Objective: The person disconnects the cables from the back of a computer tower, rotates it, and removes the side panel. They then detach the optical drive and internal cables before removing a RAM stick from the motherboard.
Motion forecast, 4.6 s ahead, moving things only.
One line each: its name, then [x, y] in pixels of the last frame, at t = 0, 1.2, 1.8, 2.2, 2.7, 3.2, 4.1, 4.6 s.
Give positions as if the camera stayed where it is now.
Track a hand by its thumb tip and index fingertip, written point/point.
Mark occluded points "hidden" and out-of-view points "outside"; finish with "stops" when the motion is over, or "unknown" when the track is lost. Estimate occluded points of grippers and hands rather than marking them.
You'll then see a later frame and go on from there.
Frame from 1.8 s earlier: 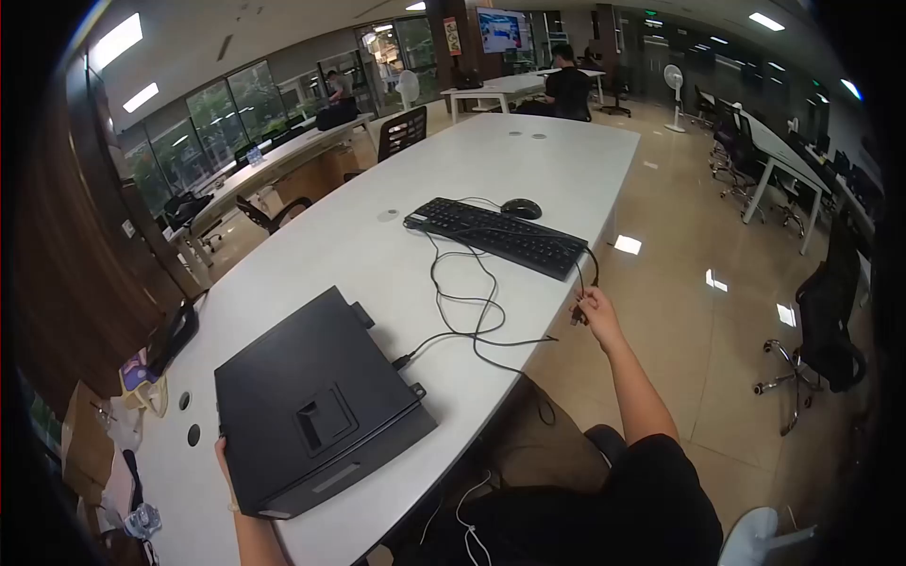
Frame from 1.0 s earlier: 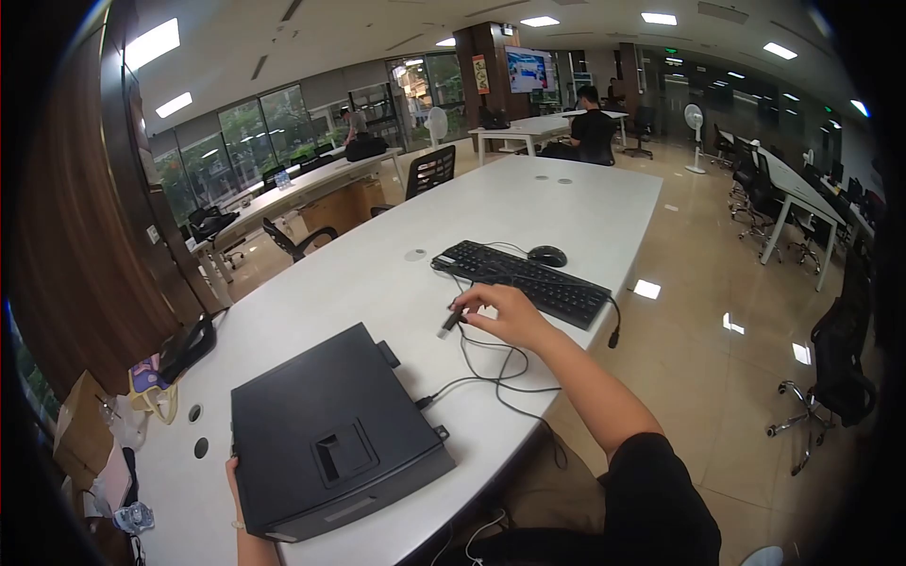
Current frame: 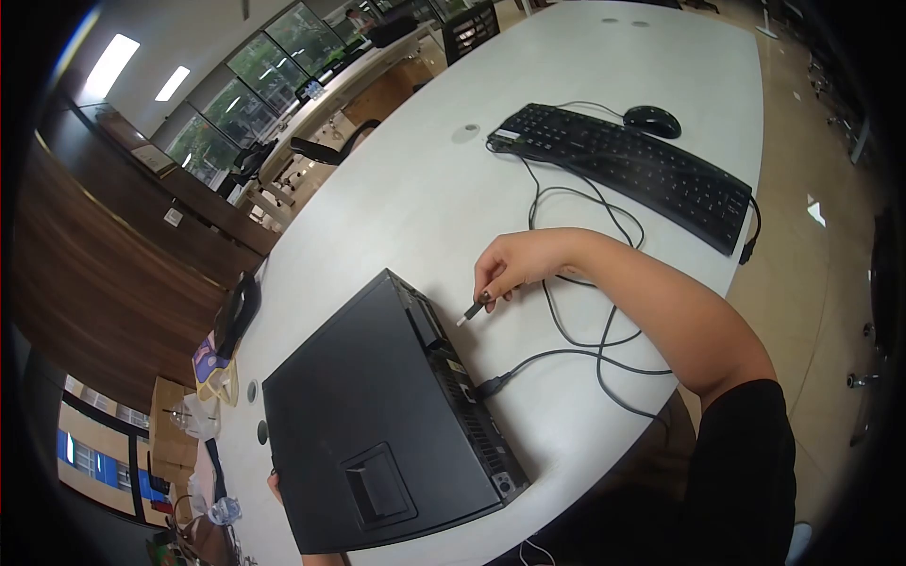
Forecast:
thin black USB cable: [474, 308] [485, 370] [475, 374] [490, 377] stops
thick black power cable: [747, 249] [747, 249] [747, 249] [747, 249] [747, 249] [731, 249] [705, 464] [417, 352]
left hand: [278, 469]/[292, 441] [279, 470]/[295, 440] [277, 472]/[292, 441] [281, 468]/[287, 433] [276, 473]/[274, 431] stops
right hand: [487, 299]/[489, 303] [503, 368]/[498, 356] [493, 372]/[483, 360] [473, 294]/[461, 275] [725, 158]/[741, 129] [727, 243]/[729, 229] [634, 431]/[678, 458] [438, 376]/[395, 338]

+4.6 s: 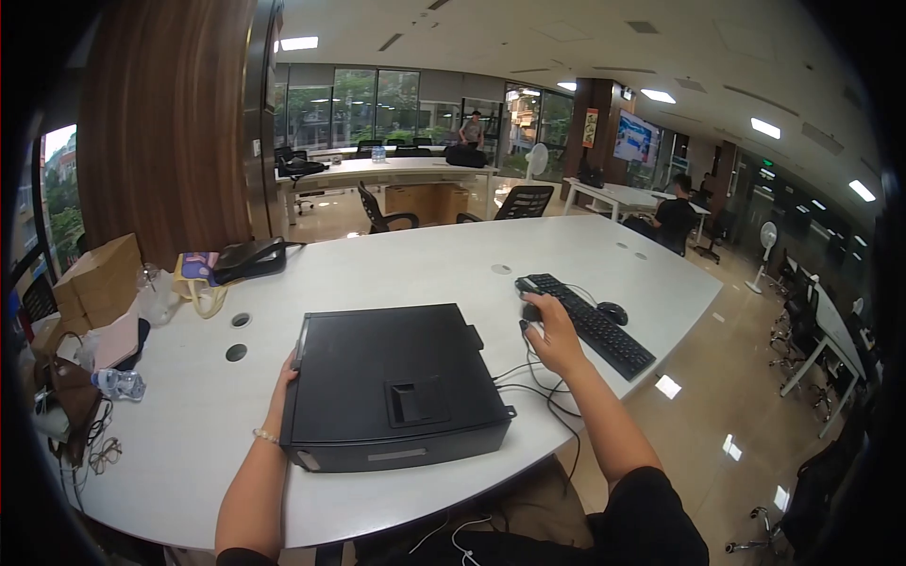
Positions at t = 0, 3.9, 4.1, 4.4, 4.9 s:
thick black power cable: [532, 311] [474, 335] [472, 335] [489, 333] [489, 333]
right hand: [527, 328]/[527, 304] [487, 337]/[491, 344] [484, 337]/[487, 344] [497, 311]/[491, 303] [508, 509]/[488, 492]

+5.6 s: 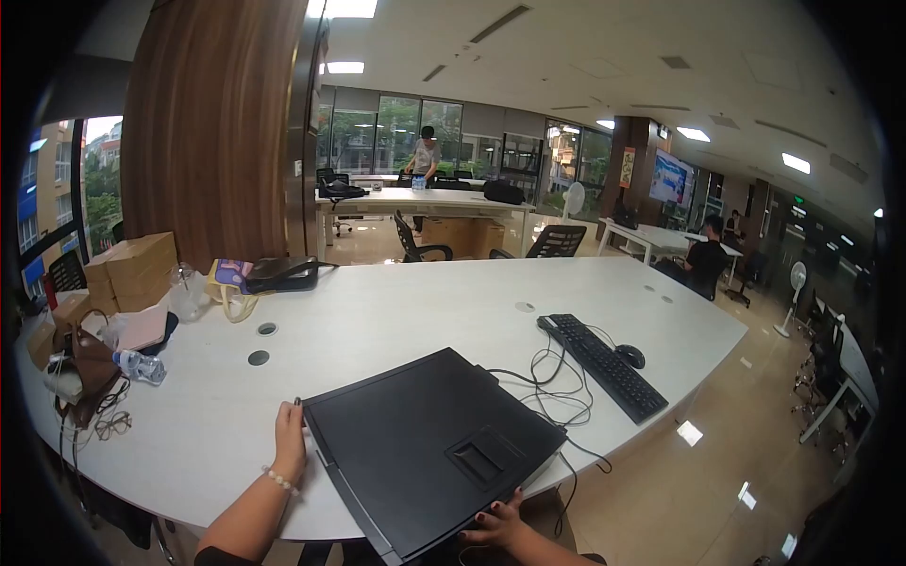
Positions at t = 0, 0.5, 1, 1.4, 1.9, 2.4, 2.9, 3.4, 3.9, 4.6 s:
black computer tower: [429, 446] [419, 420] [362, 338] [363, 337] [336, 337] [309, 332] [321, 332] stops
black keyboard: [604, 365] [604, 365] [604, 365] [604, 365] [604, 365] [604, 365] [589, 357] [588, 381] [563, 422] [497, 384]
left hand: [297, 407]/[304, 414] [282, 390]/[313, 391] [276, 382]/[301, 384] [276, 382]/[298, 383] [275, 399]/[293, 398] [295, 400]/[290, 386] [296, 401]/[288, 383] [290, 398]/[294, 384] [283, 398]/[291, 384] [279, 403]/[287, 393]
right hand: [452, 536]/[448, 533] [456, 483]/[417, 432] [353, 292]/[356, 268] [376, 337]/[406, 311] [374, 376]/[374, 376] [356, 363]/[349, 356] [595, 383]/[601, 361] [585, 447]/[605, 422] [542, 492]/[551, 461] [451, 409]/[472, 380]

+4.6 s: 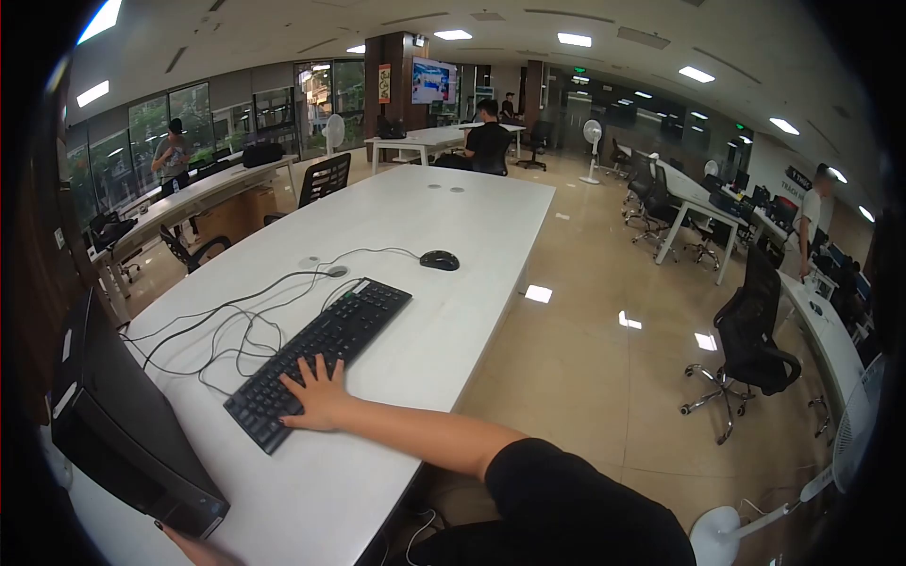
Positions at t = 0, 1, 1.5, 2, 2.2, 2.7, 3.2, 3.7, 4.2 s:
black keyboard: [320, 359] [274, 356] stops
black mouse: [439, 260] [439, 260] [440, 259] [412, 268] [404, 275] [386, 301] [389, 302] [394, 303] [385, 300]
left hand: [161, 522]/[159, 503] [294, 431]/[271, 391] [447, 262]/[444, 245] [453, 267]/[451, 252] [403, 307]/[402, 285] outside/[251, 542] outside/[293, 560] outside/[294, 551] outside/[296, 550]
right hand: [287, 421]/[288, 376] [366, 294]/[369, 270] [433, 254]/[456, 240] [408, 274]/[418, 260] [401, 283]/[408, 267] [383, 309]/[388, 287] [386, 300]/[391, 270] [354, 332]/[352, 305] [378, 310]/[379, 282]

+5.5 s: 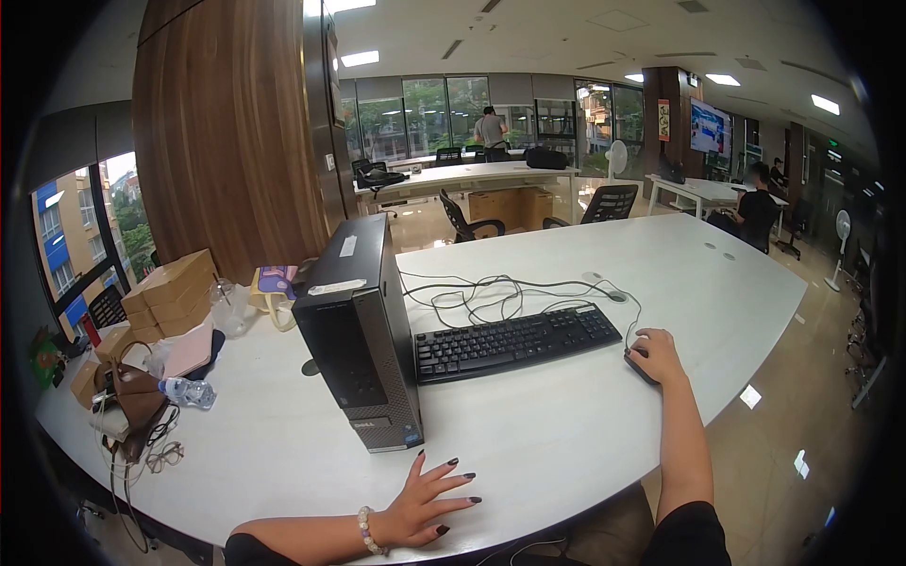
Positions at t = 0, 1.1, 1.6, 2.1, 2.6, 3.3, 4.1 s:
black mouse: [640, 364] [641, 365] [641, 366] [641, 365] [639, 367] [670, 344] [712, 334]
right hand: [631, 355]/[635, 352] [637, 348]/[638, 334] [638, 348]/[638, 328] [638, 347]/[638, 326] [635, 351]/[633, 338] [661, 354]/[670, 336] [670, 352]/[683, 337]

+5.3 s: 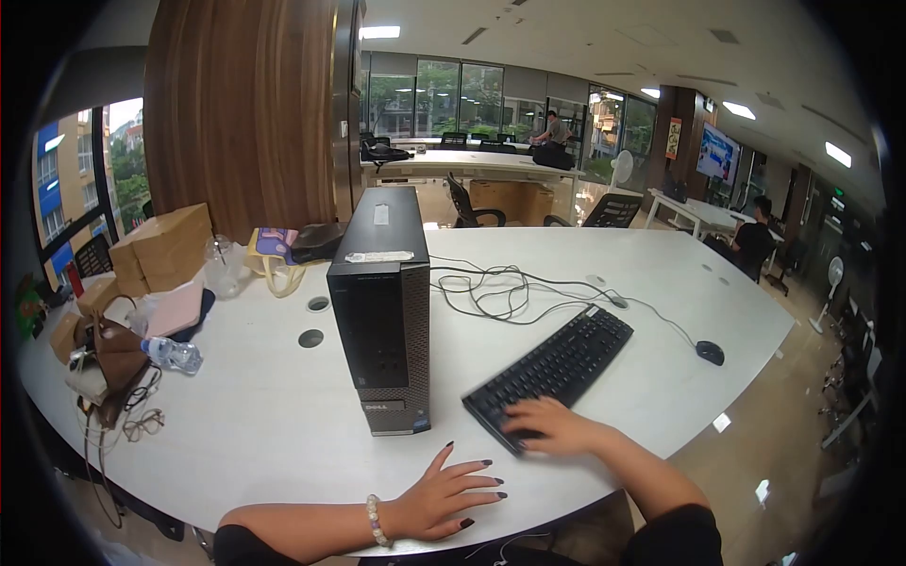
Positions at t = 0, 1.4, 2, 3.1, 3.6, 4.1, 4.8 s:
black computer tower: [382, 308] [382, 308] [382, 308] [462, 346] [477, 355] [476, 353] [469, 427]
black keyboard: [552, 374] [670, 350] stops
left hand: [467, 521]/[498, 497] [471, 517]/[501, 498] [475, 533]/[498, 521] [381, 376]/[388, 340] [379, 378]/[375, 353] [459, 444]/[456, 397] [348, 353]/[333, 324]
right hand: [523, 450]/[506, 429] [700, 418]/[696, 390] [439, 329]/[420, 299] [565, 380]/[565, 334] [586, 348]/[568, 326] [550, 285]/[539, 281] [576, 471]/[597, 443]

